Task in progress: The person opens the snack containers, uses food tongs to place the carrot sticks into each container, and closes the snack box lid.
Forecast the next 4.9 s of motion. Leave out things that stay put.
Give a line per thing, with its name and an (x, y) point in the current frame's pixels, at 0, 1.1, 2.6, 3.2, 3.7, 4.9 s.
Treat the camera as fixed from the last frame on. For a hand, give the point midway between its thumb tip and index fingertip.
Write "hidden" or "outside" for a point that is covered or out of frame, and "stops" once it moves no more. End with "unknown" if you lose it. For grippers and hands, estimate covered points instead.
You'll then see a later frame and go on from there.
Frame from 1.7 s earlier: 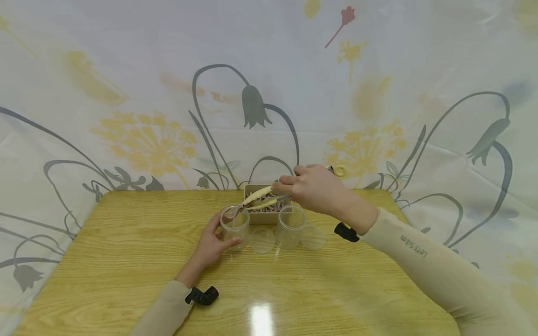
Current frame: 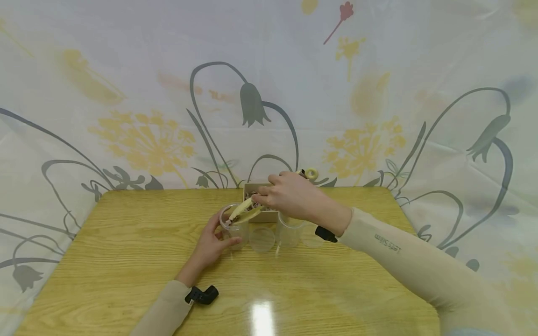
yellow-tipped food tongs: (250, 207) (274, 189) (284, 194) stops
right hand: (264, 198) (284, 186) (293, 192) stops

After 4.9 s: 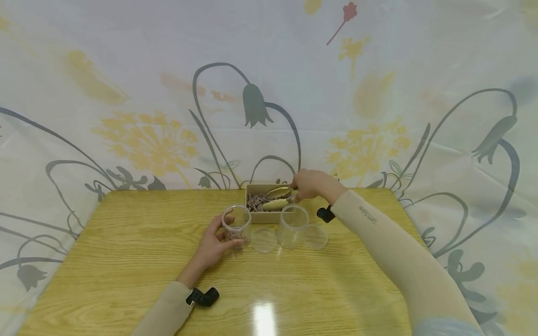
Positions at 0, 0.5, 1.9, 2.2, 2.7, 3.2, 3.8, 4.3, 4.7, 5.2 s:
yellow-tipped food tongs: (284, 196) (287, 196) (287, 184) (282, 187) (270, 199) (263, 207) (261, 206) (251, 210) (247, 211) (261, 202)
pinch of brownish carrot sticks: hidden (263, 202) (257, 191) (250, 193) (236, 209) (231, 218) (231, 218) (229, 221) hidden hidden
right hand: (294, 194) (295, 195) (299, 185) (294, 187) (285, 199) (278, 204) (276, 204) (268, 208) (265, 206) (274, 201)

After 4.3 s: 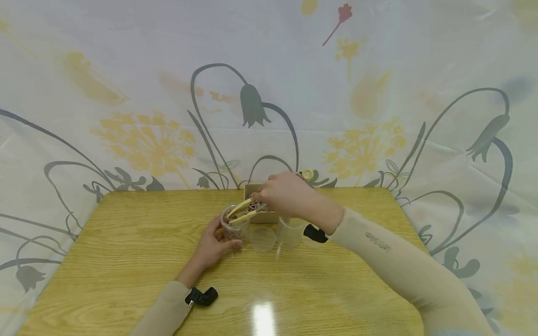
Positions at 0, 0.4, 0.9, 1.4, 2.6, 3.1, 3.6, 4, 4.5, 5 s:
yellow-tipped food tongs: (249, 209) (245, 211) (259, 202) (279, 189) (280, 197) (283, 195) (287, 191) (283, 196) (284, 194) (287, 186)
right hand: (266, 207) (263, 206) (272, 200) (288, 188) (289, 194) (293, 194) (298, 190) (294, 194) (294, 193) (297, 187)

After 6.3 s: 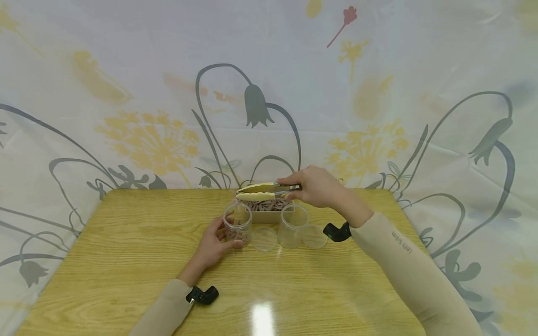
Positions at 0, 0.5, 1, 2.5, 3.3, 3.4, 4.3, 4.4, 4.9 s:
yellow-tipped food tongs: (271, 191) (266, 202) (262, 205) (284, 189) (293, 196) (293, 197) (292, 199) (292, 199) (293, 195)
pinch of brownish carrot sticks: (236, 202) (232, 214) (234, 218) hidden hidden hidden hidden hidden hidden
right hand: (283, 191) (278, 200) (275, 203) (295, 188) (303, 195) stops

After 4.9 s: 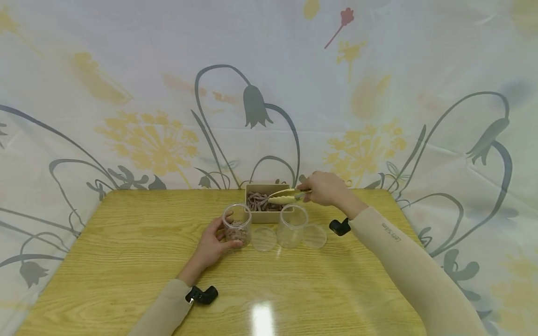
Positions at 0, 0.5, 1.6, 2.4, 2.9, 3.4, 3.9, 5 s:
yellow-tipped food tongs: (293, 195) (293, 188) (296, 190) (286, 201) (290, 194) (287, 186) (270, 198) (258, 204)
pinch of brownish carrot sticks: hidden hidden hidden (261, 206) (263, 198) (252, 189) (234, 210) (231, 219)
right hand: (301, 196) (302, 189) (307, 191) (296, 199) (300, 194) (297, 187) (281, 198) (267, 201)

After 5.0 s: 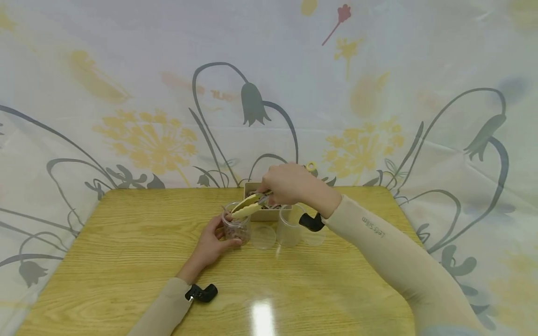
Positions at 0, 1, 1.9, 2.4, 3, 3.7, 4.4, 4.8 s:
yellow-tipped food tongs: (256, 203) (254, 201) (283, 184) (284, 191) (280, 193) (281, 196) (285, 190) (285, 185)
pinch of brownish carrot sticks: hidden hidden hidden hidden hidden (257, 203) (258, 195) (255, 190)
right hand: (266, 199) (265, 198) (292, 183) (293, 188) (290, 191) (289, 194) (294, 189) (294, 186)

